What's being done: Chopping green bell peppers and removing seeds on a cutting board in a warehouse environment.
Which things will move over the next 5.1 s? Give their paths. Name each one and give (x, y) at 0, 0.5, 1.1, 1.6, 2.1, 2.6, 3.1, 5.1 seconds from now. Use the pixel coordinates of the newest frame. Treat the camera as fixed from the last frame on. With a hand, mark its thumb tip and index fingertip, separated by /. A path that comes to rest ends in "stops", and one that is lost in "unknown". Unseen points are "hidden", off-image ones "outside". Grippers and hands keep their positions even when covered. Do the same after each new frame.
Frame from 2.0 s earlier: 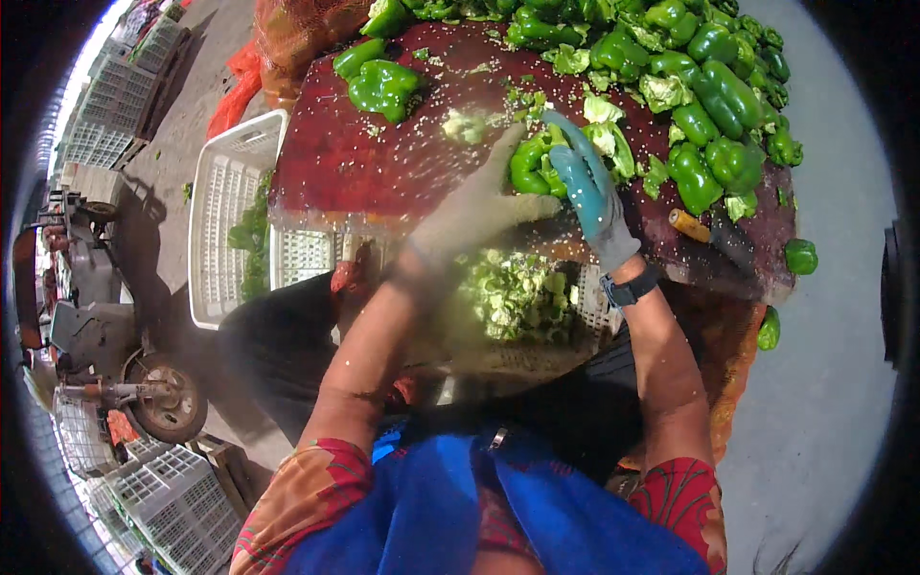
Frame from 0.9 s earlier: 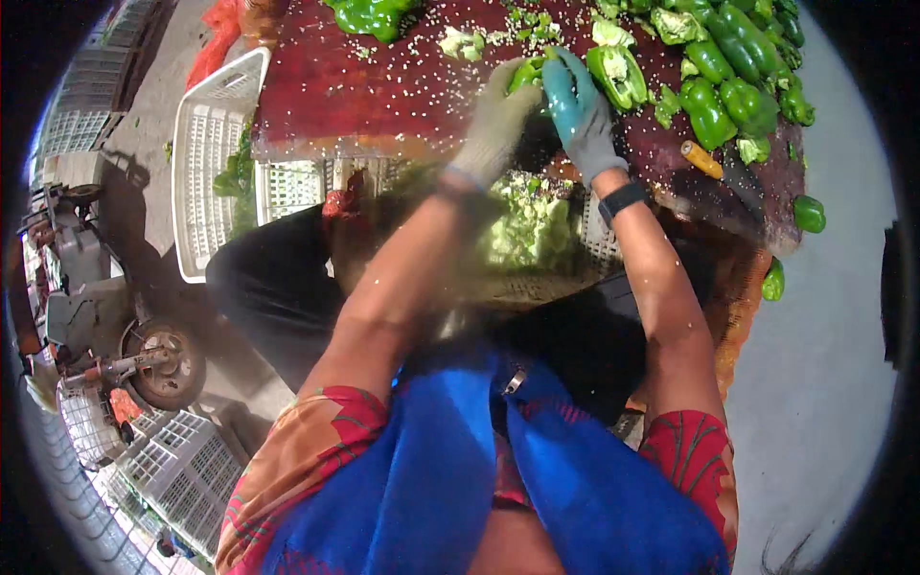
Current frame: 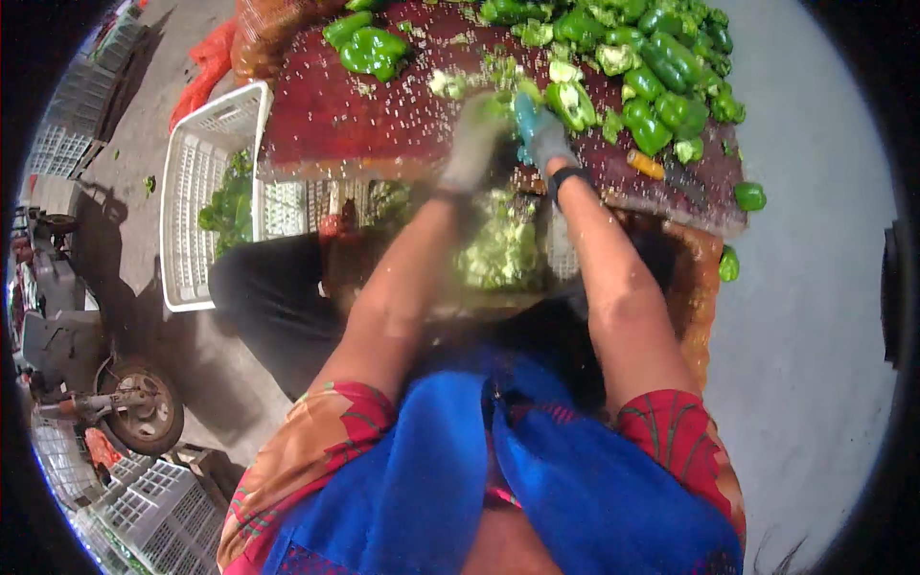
green bell pepper with pale core: (510, 105) (522, 119) (523, 130) (523, 118) (524, 107) (538, 125) (509, 134) (583, 115)
torn green pepper piece: hidden hidden hidden hidden (507, 83) (519, 106) (500, 108) (216, 121)
left hand: (513, 122)/(509, 99) (532, 160)/(528, 115) (501, 129)/(507, 112) (499, 127)/(505, 104) (499, 98)/(492, 80) (517, 114)/(503, 105) (494, 116)/(475, 104) (221, 127)/(212, 119)
right hand: (526, 127)/(542, 107) (526, 120)/(537, 107) (537, 104)/(533, 118) (545, 100)/(525, 88) (550, 110)/(563, 101) (528, 134)/(549, 138) (499, 126)/(506, 134) (600, 114)/(572, 115)

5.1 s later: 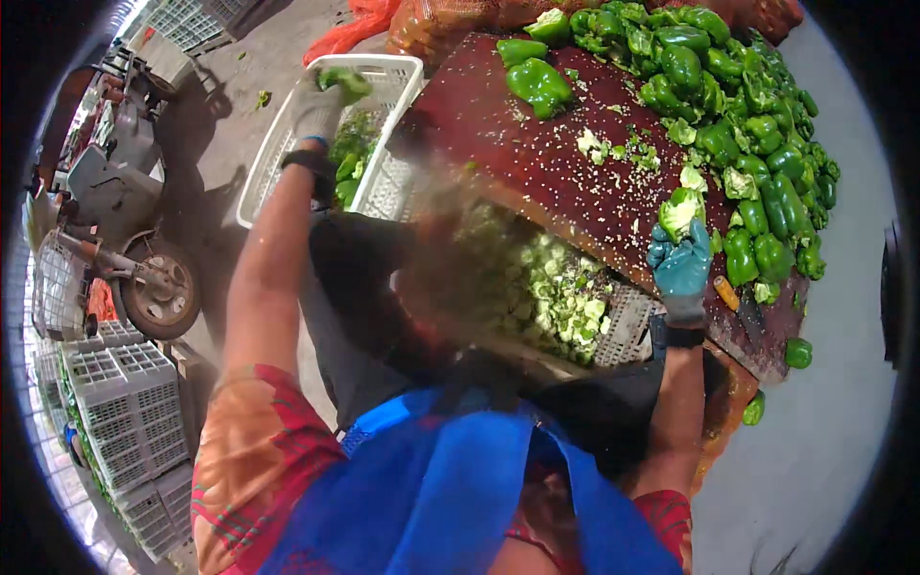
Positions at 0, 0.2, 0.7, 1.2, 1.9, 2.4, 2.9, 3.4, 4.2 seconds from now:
green bell pepper with pale core: (680, 214) (650, 204) (645, 202) (650, 206) (656, 221) (636, 222) (649, 239) hidden hidden
left hand: (347, 89)/(339, 78) (414, 94)/(412, 78) (640, 201)/(638, 191) (630, 191)/(619, 189) (653, 218)/(662, 201) (634, 204)/(629, 214) (643, 219)/(644, 227) (647, 232)/(648, 218) (656, 251)/(667, 217)
right hand: (695, 218)/(670, 211) (673, 205)/(643, 195) (659, 231)/(652, 206) (641, 200)/(632, 193) (679, 208)/(655, 195) (657, 202)/(646, 188) (661, 218)/(651, 208) (648, 208)/(641, 200) (641, 204)/(636, 195)

